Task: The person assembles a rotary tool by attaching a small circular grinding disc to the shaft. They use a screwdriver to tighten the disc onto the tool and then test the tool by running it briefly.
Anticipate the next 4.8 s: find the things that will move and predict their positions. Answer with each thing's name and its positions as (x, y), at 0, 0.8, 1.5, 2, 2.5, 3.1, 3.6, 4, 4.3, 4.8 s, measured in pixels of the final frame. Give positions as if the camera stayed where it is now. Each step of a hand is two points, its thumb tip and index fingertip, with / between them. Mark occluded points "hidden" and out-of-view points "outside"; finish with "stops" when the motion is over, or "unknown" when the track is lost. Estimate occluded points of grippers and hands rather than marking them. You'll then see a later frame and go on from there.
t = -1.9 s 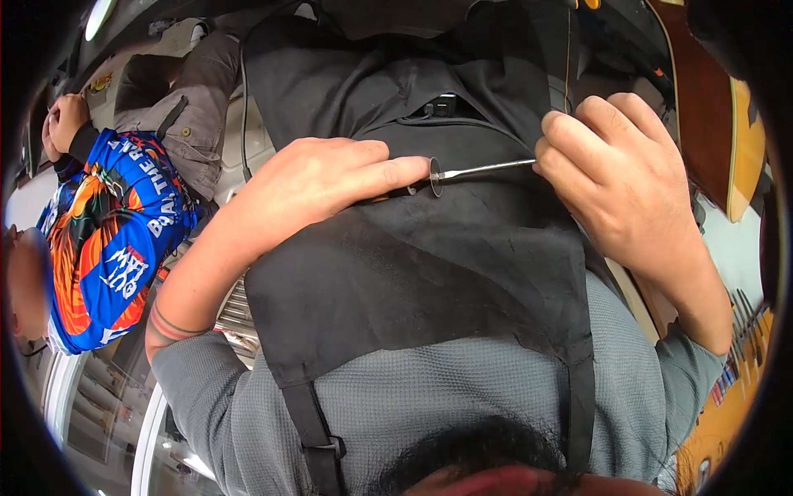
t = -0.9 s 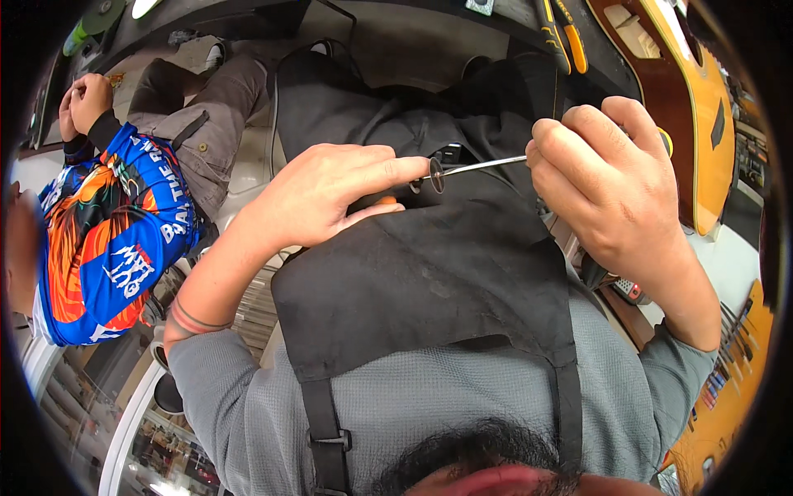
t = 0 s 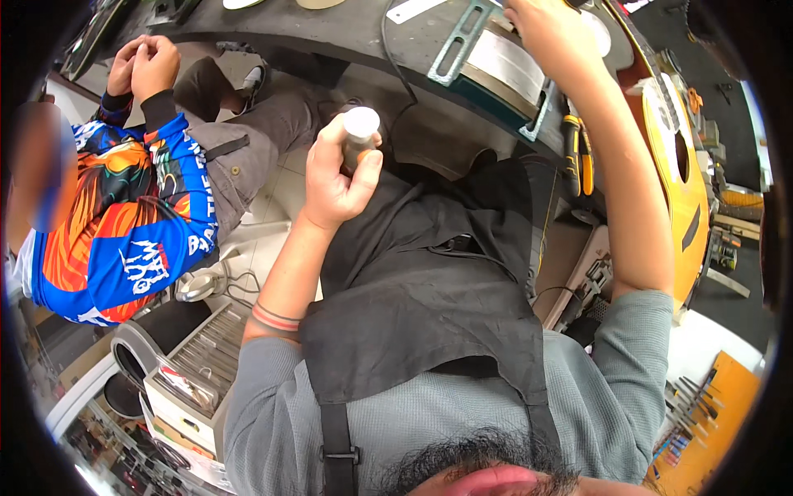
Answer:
gray and orange rotary tool: (359, 153) (348, 167) (348, 177) (356, 185) (357, 181) (352, 182) (368, 159) (385, 125) (388, 123) (380, 119)
small round grinding disc: (361, 122) (352, 155) (355, 162) hidden hidden hidden hidden (393, 109) hidden hidden
left hand: (373, 155)/(360, 116) (358, 168)/(348, 127) (365, 174)/(351, 139) (376, 178)/(359, 143) (375, 178)/(357, 141) (372, 179)/(357, 144) (391, 155)/(370, 118) (406, 124)/(384, 91) (412, 121)/(391, 84) (404, 115)/(380, 80)
right hand: (512, 17)/(520, 17) (372, 160)/(379, 145) (378, 169)/(384, 156) (375, 179)/(376, 165) (383, 187)/(384, 165) (379, 178)/(377, 162) (407, 150)/(408, 135) (406, 113)/(414, 95) (424, 102)/(436, 94) (407, 100)/(418, 88)

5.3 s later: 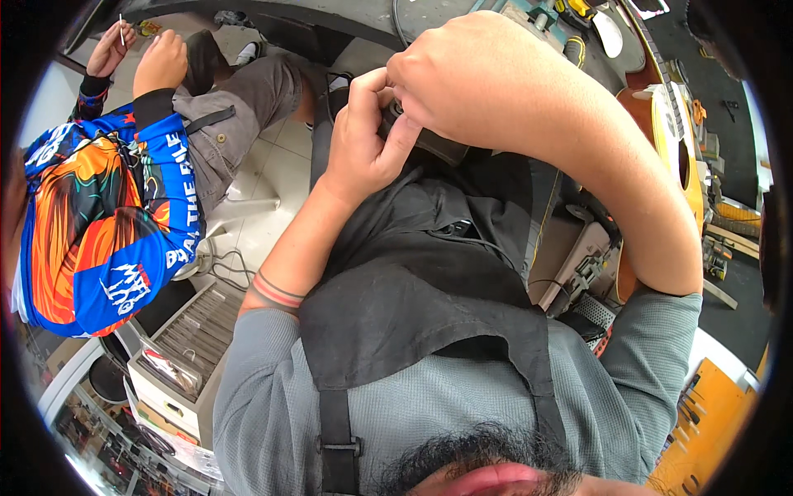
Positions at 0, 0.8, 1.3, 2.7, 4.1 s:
right hand: (429, 96)/(438, 86) (430, 104)/(440, 90) (412, 120)/(415, 103) (419, 105)/(431, 88) (419, 97)/(420, 83)

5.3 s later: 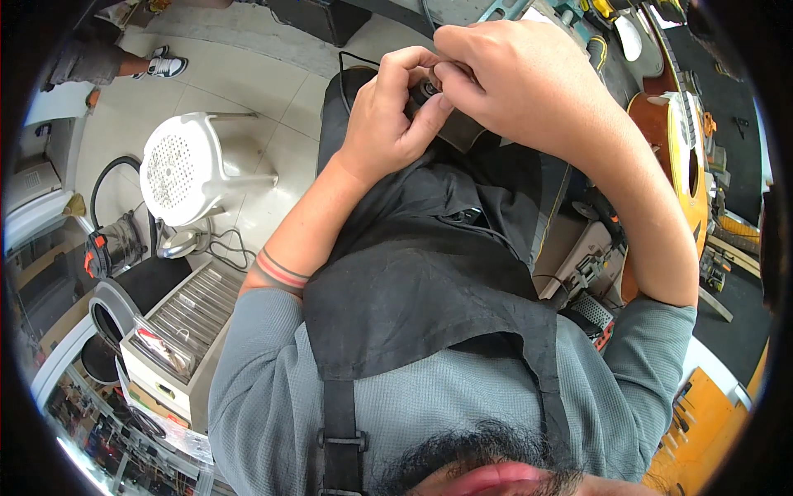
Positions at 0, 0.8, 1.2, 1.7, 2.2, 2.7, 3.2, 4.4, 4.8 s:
gray and orange rotary tool: (420, 95) (416, 94) (416, 93) (418, 94) (415, 92) (417, 92) (424, 90) (411, 220) (413, 213)
small round grinding disc: (437, 77) (436, 77) (439, 77) (436, 75) (435, 75) (436, 74) (448, 73) (475, 183) (471, 178)
left hand: (452, 100)/(428, 57) (450, 98)/(426, 52) (448, 96)/(424, 52) (452, 97)/(429, 54) (447, 96)/(422, 51) (451, 96)/(427, 52) (450, 89)/(438, 49) (482, 173)/(472, 199) (472, 167)/(469, 195)
right hand: (446, 70)/(470, 64) (449, 78)/(454, 63) (463, 78)/(471, 64) (456, 77)/(479, 71) (458, 77)/(473, 67) (453, 74)/(479, 67) (463, 70)/(468, 57) (477, 183)/(474, 189) (478, 180)/(473, 186)

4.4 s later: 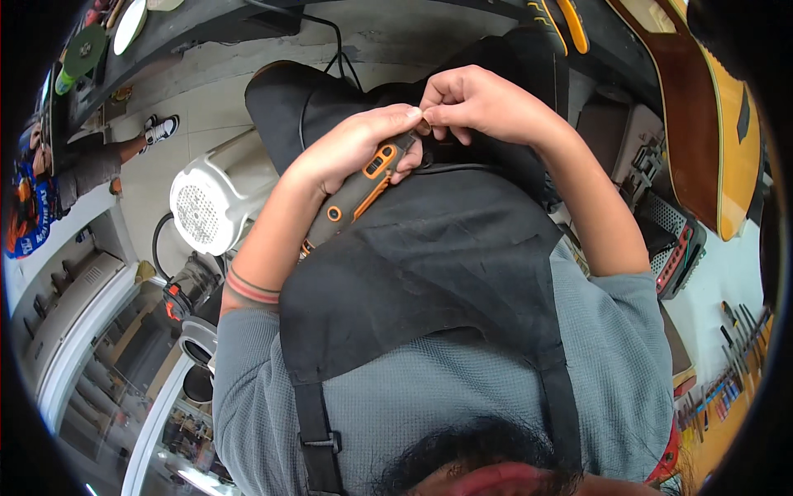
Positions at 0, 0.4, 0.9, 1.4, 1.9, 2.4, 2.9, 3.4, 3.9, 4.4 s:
gray and orange rotary tool: (361, 188) (365, 179) (373, 175) (377, 178) (378, 183) (384, 189) (383, 199) (380, 196) (384, 196) (381, 229)
small round grinding disc: (419, 119) (421, 113) (419, 112) (422, 114) (422, 116) (412, 101) (416, 110) (416, 109) (424, 107) (440, 123)
left hand: (418, 106)/(429, 137) (414, 102)/(429, 132) (412, 102)/(427, 130) (417, 101)/(431, 129) (414, 105)/(433, 129) (404, 102)/(423, 96) (413, 118)/(423, 92) (411, 120)/(422, 90) (420, 120)/(428, 89) (429, 215)/(433, 156)
right hand: (426, 117)/(431, 124) (428, 113)/(430, 121) (425, 113)/(425, 120) (427, 112)/(425, 119) (428, 112)/(429, 120) (444, 97)/(437, 106) (421, 107)/(420, 118) (422, 104)/(420, 120) (442, 96)/(429, 112) (449, 130)/(443, 121)

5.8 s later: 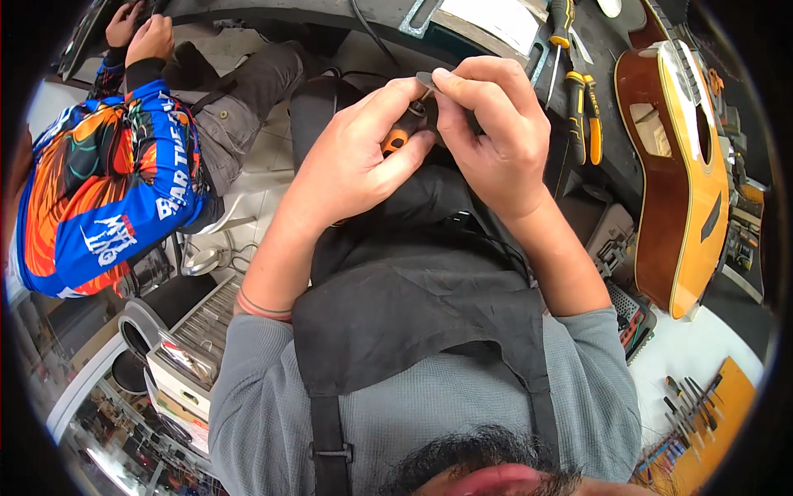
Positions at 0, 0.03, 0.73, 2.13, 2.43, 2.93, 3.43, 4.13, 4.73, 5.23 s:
gray and orange rotary tool: (401, 133) (400, 133) (405, 155) (389, 168) (388, 167) (390, 170) stops
small round grinding disc: (429, 81) (428, 82) (432, 119) (416, 134) stops
left hand: (423, 140)/(424, 100) (423, 139)/(424, 99) (430, 158)/(432, 122) (410, 174)/(409, 140) (410, 174)/(407, 144) (412, 175)/(408, 147) (413, 178)/(410, 146) (409, 178)/(409, 146) (416, 176)/(408, 149) (397, 187)/(414, 145)
right hand: (442, 96)/(440, 79) (440, 97)/(437, 81) (455, 119)/(457, 111) (431, 131)/(431, 119) (430, 133)/(431, 122) (431, 134)/(439, 130) (433, 140)/(429, 129) (427, 141)/(435, 131) (434, 140)/(438, 131) (434, 137)/(436, 127)

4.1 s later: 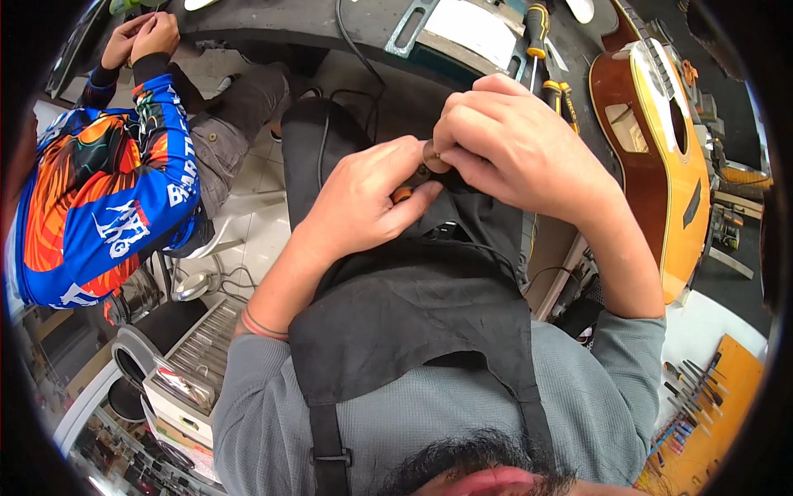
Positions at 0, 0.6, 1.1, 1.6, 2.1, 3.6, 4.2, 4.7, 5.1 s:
gray and orange rotary tool: (406, 187) (408, 185) (408, 188) (415, 185) (432, 182) (456, 193) (459, 195) stops
small round grinding disc: (435, 156) (437, 156) (439, 153) (457, 154) (484, 164) (506, 180) (511, 182) stops
left hand: (425, 191)/(426, 161) (433, 188)/(427, 164) (415, 199)/(431, 160) (439, 199)/(442, 154) (460, 198)/(468, 168) (484, 208)/(493, 180) (488, 213)/(497, 183) stops
right hand: (451, 157)/(461, 148) (457, 156)/(462, 148) (457, 153)/(461, 144) (476, 155)/(480, 146) (495, 166)/(496, 156) (515, 176)/(515, 173) (520, 182)/(522, 175) (524, 184)/(526, 178) (525, 186)/(526, 182)

